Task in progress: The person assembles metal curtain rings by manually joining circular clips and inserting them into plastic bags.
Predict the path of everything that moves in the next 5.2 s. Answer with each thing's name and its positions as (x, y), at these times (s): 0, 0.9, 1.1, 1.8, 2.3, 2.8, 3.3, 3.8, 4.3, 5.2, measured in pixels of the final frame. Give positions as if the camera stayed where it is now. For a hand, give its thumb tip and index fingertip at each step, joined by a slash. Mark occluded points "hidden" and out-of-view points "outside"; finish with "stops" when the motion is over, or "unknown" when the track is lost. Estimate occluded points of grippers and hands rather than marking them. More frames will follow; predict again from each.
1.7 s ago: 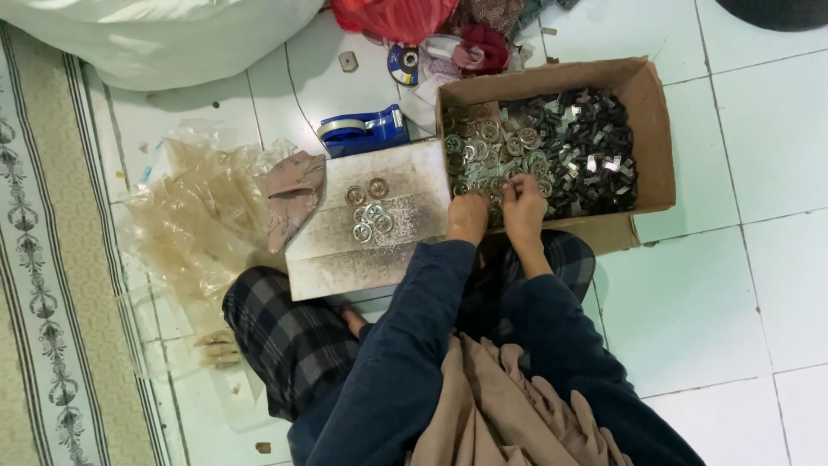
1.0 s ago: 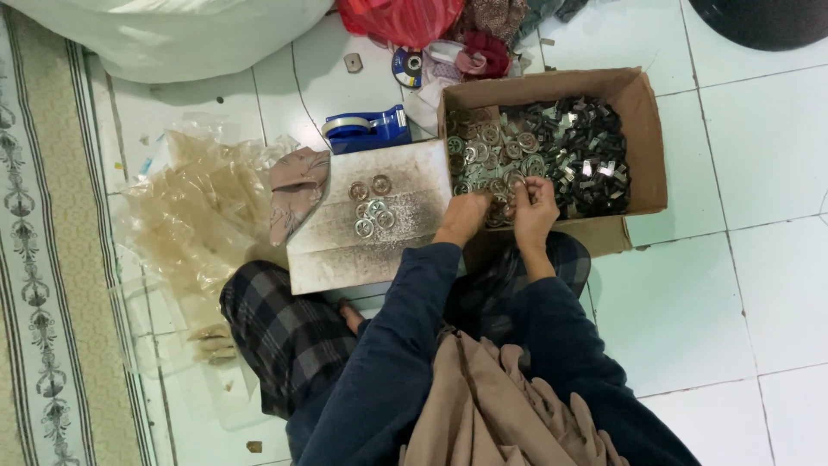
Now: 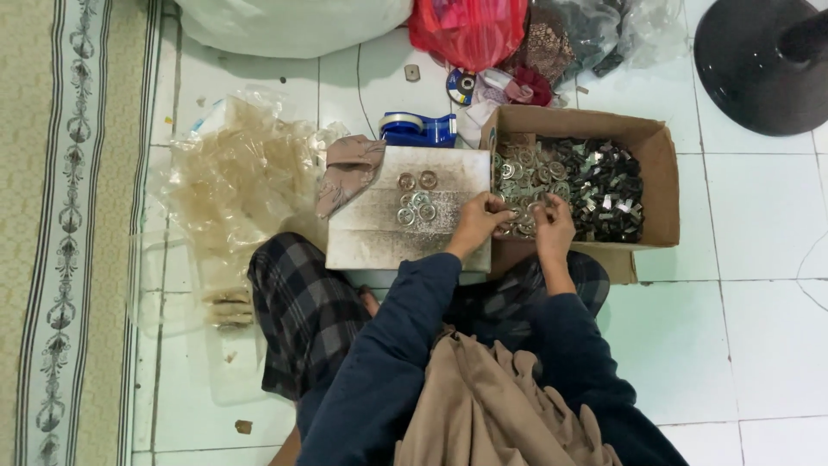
clear plastic bag: hidden hidden hidden hidden hidden hidden hidden hidden (234, 212) (303, 239)
metal curtain ring: (538, 208) (446, 224) (426, 228) stops
left hand: (516, 217)/(506, 209) (409, 213)/(408, 203) (469, 207)/(476, 200) (505, 214)/(506, 214) (518, 203)/(521, 197) (414, 236)/(412, 231) (330, 224)/(327, 217) (232, 239)/(208, 234) (212, 232)/(204, 220) (265, 288)/(278, 282)
right hand: (542, 205)/(550, 197) (457, 208)/(455, 198) (518, 199)/(518, 192) (538, 211)/(529, 203) (532, 204)/(536, 199) (431, 236)/(431, 226) (383, 220)/(376, 211) (267, 231)/(258, 213) (254, 227)/(262, 193) (316, 188)/(317, 176)

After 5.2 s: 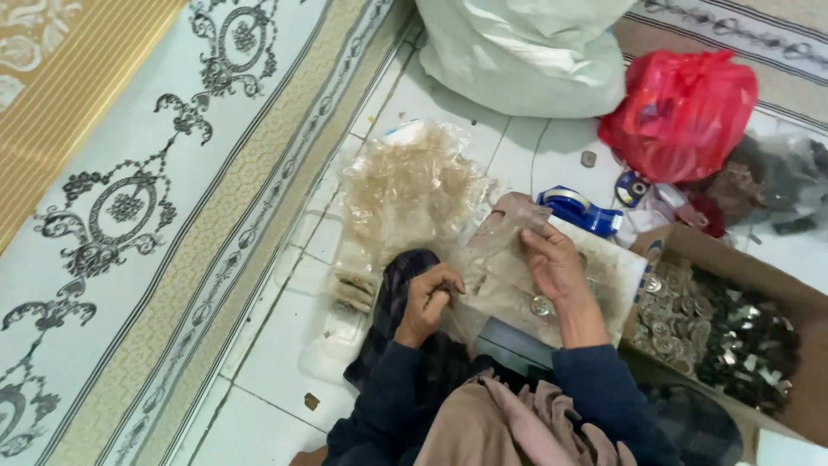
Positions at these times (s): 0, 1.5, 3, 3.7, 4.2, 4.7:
clear plastic bag: (494, 265) (526, 297) (522, 283) (554, 307) (552, 302) (558, 295)
metal curtain ring: (554, 252) (554, 252) (583, 262) hidden hidden hidden
metal curtain ring: (559, 273) (559, 273) hidden (553, 287) (571, 292) hidden
left hand: (447, 292)/(463, 292) (551, 329)/(542, 325) (532, 274)/(533, 258) (536, 295)/(542, 263) (545, 288)/(551, 266) (543, 290)/(550, 264)
right hand: (520, 228)/(524, 218) (534, 333)/(545, 334) (575, 263)/(589, 250) (543, 298)/(553, 281) (569, 295)/(578, 287) (584, 271)/(589, 261)

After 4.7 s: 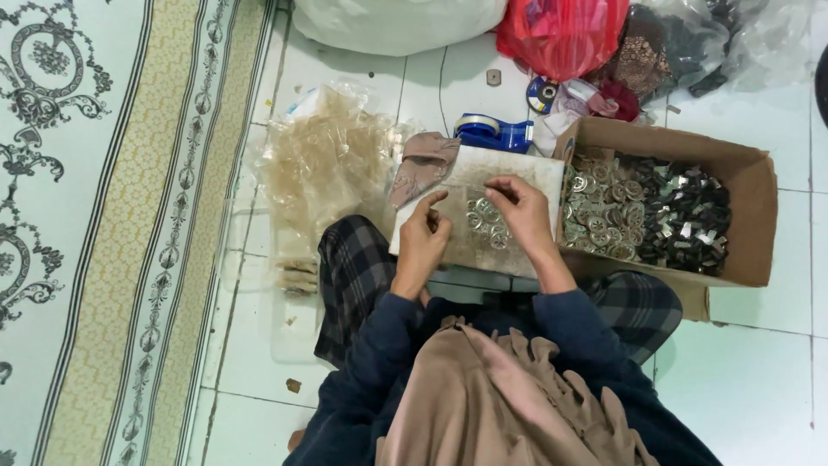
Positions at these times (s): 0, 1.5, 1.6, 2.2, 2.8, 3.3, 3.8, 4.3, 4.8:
clear plastic bag: (458, 223) (478, 210) (477, 211) (457, 213) (470, 212) (472, 217) (477, 209) (458, 203) (467, 196)
metal curtain ring: (475, 220) (507, 188) (483, 192) hidden hidden hidden hidden hidden hidden
metal curtain ring: (498, 229) hidden hidden (483, 209) (459, 204) hidden hidden hidden hidden
metal curtain ring: (498, 242) (498, 242) (498, 242) (498, 242) (498, 242) (501, 238) (511, 182) hidden hidden
left hand: (441, 222)/(444, 195) (466, 199)/(469, 174) (462, 200)/(464, 175) (437, 205)/(440, 178) (447, 202)/(450, 175) (456, 207)/(458, 178) (461, 197)/(463, 171) (435, 197)/(436, 172) (422, 204)/(418, 184)
right hand: (486, 192)/(487, 180) (508, 193)/(517, 178) (502, 182)/(509, 167) (470, 212)/(479, 200) (501, 181)/(507, 169) (497, 242)/(503, 227) (508, 189)/(516, 171) (450, 224)/(460, 198) (476, 187)/(477, 199)

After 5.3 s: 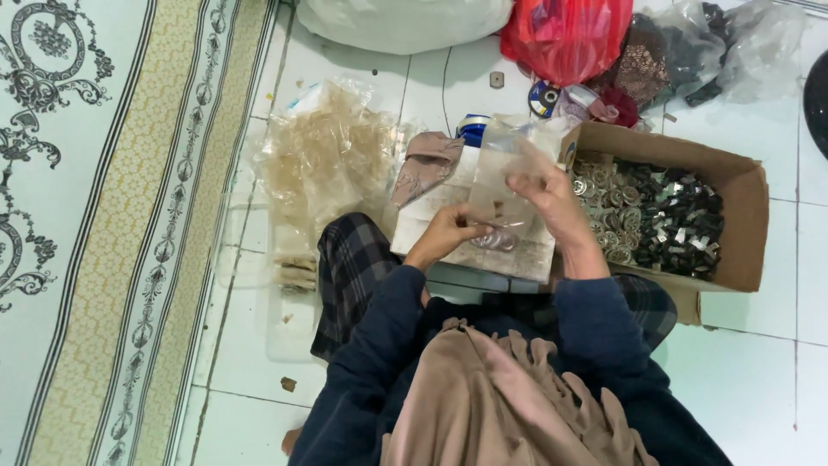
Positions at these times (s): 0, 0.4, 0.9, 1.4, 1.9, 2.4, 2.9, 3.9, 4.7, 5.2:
clear plastic bag: (507, 188) (500, 191) (501, 184) (506, 164) (506, 160) (486, 223) (486, 220) (484, 220) stops
left hand: (504, 230)/(501, 218) (495, 237)/(500, 227) (479, 209)/(483, 208) (475, 190)/(484, 194) (463, 175)/(473, 167) (469, 254)/(467, 244) (475, 258)/(484, 236) (468, 247)/(464, 243) (464, 248)/(464, 236) (461, 225)/(461, 221)
right hand: (502, 179)/(507, 147) (510, 173)/(506, 169) (517, 176)/(512, 174) (520, 160)/(515, 163) (510, 171)/(508, 183) (497, 247)/(491, 241) (491, 235)/(507, 207) (486, 245)/(482, 242) (491, 245)/(495, 233) (492, 223)/(501, 225)

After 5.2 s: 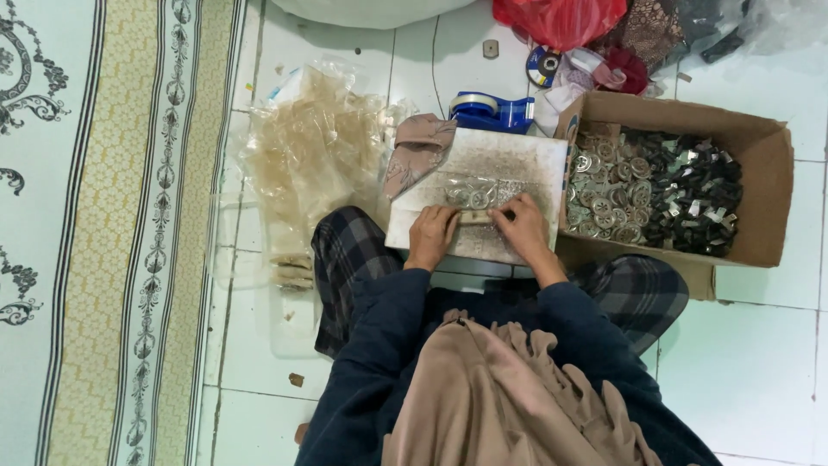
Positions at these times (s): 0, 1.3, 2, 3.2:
left hand: (458, 216)/(457, 212) (449, 205)/(463, 202) (448, 203)/(463, 201) (455, 207)/(469, 197)
right hand: (490, 212)/(501, 212) (520, 140)/(520, 137) (516, 106)/(520, 106) (550, 118)/(540, 101)

